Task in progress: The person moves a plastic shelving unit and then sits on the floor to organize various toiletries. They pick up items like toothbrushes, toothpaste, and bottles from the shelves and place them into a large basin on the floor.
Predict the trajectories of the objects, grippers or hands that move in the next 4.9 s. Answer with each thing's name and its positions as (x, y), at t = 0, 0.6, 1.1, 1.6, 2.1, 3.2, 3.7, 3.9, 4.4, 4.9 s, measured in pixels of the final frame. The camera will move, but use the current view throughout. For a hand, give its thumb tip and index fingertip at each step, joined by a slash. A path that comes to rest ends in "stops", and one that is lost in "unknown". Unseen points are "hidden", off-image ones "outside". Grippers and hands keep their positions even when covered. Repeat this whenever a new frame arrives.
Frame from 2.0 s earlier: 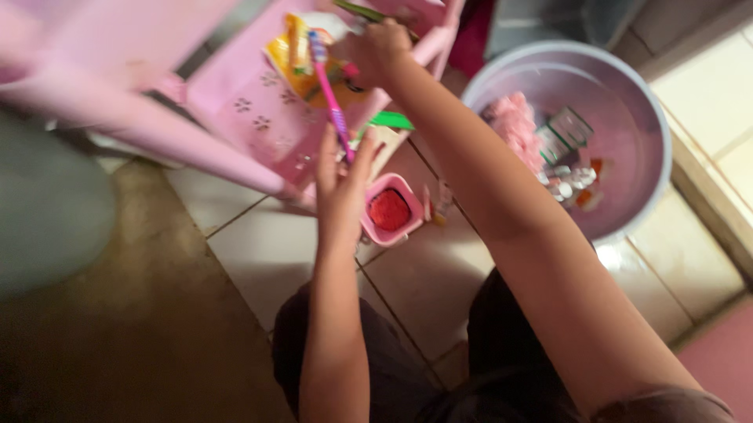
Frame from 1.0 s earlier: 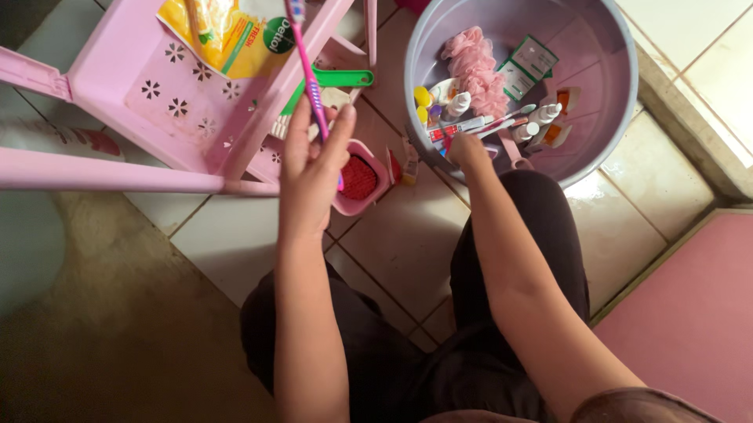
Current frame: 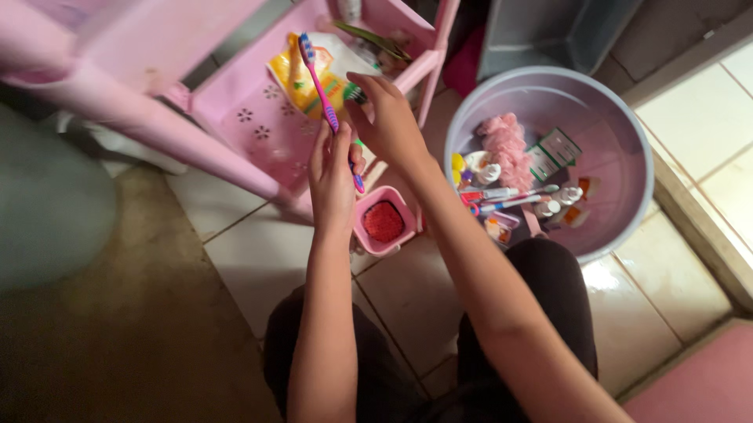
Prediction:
pink and purple toothbrush: (328, 110) (309, 110) (300, 109) (300, 113) (304, 116) (321, 123) (323, 122) (322, 121) (315, 122) (315, 122)
yellow Dettol refill pouch: (315, 73) (314, 77) (348, 92) (382, 118) (394, 141) (404, 170) (416, 206) stops
left hand: (343, 127)/(350, 115) (327, 118)/(328, 128) (320, 115)/(316, 101) (323, 124)/(315, 103) (328, 128)/(320, 113) (347, 133)/(344, 128) (347, 135)/(338, 116) (347, 133)/(341, 121) (340, 136)/(328, 114) (340, 135)/(328, 121)
right hand: (350, 106)/(355, 75) (350, 74)/(360, 57) (370, 71)/(383, 27) (426, 144)/(423, 127) (458, 156)/(452, 134) (432, 178)/(424, 170) (410, 184)/(407, 181) (401, 97)/(408, 95) (354, 82)/(375, 60) (347, 92)/(378, 37)

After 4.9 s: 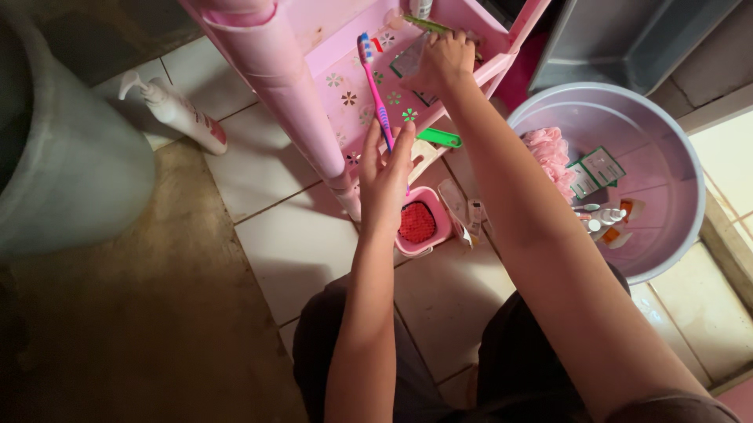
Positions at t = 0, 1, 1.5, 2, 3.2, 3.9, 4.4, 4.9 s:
pink and purple toothbrush: (381, 113) (384, 114) (388, 112) (357, 111) (376, 116) (458, 159) (445, 154) (442, 150)
strip of green and white sachets: (412, 68) (414, 70) (445, 55) hidden (463, 119) (490, 207) (577, 156) (597, 183)
left hand: (408, 128)/(392, 113) (413, 128)/(400, 115) (416, 126)/(395, 106) (410, 112)/(377, 108) (436, 131)/(417, 118) (497, 220)/(451, 174) (484, 199)/(448, 177) (480, 192)/(448, 170)
right hand: (401, 88)/(440, 35) (415, 30)/(417, 26) (442, 7)/outside unknown

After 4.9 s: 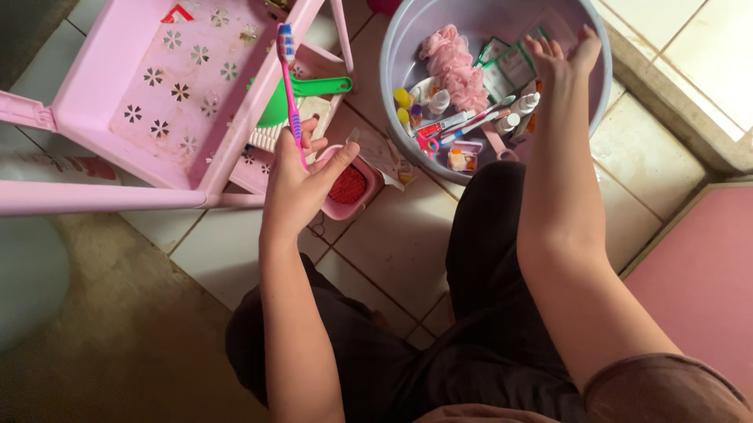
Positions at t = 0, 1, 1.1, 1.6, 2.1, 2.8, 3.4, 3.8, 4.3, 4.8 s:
pink and purple toothbrush: (293, 113) (226, 109) (224, 113) (212, 105) (211, 109) (214, 119) (238, 129) (239, 125) (240, 106) (226, 105)
green aloe vera leaf: (79, 37) (79, 37) (79, 37) (122, 41) outside hidden (369, 169) (370, 180) hidden hidden
left hand: (350, 146)/(316, 130) (288, 118)/(272, 109) (281, 115)/(269, 106) (270, 111)/(263, 100) (273, 114)/(260, 105) (289, 134)/(255, 144) (299, 133)/(270, 146) (301, 133)/(271, 146) (306, 123)/(278, 130) (293, 120)/(267, 130)
right hand: (589, 28)/(572, 43) outside outside outside outside (310, 47)/(293, 40) (415, 164)/(408, 156) (398, 175)/(399, 149) (330, 38)/(335, 33) outside

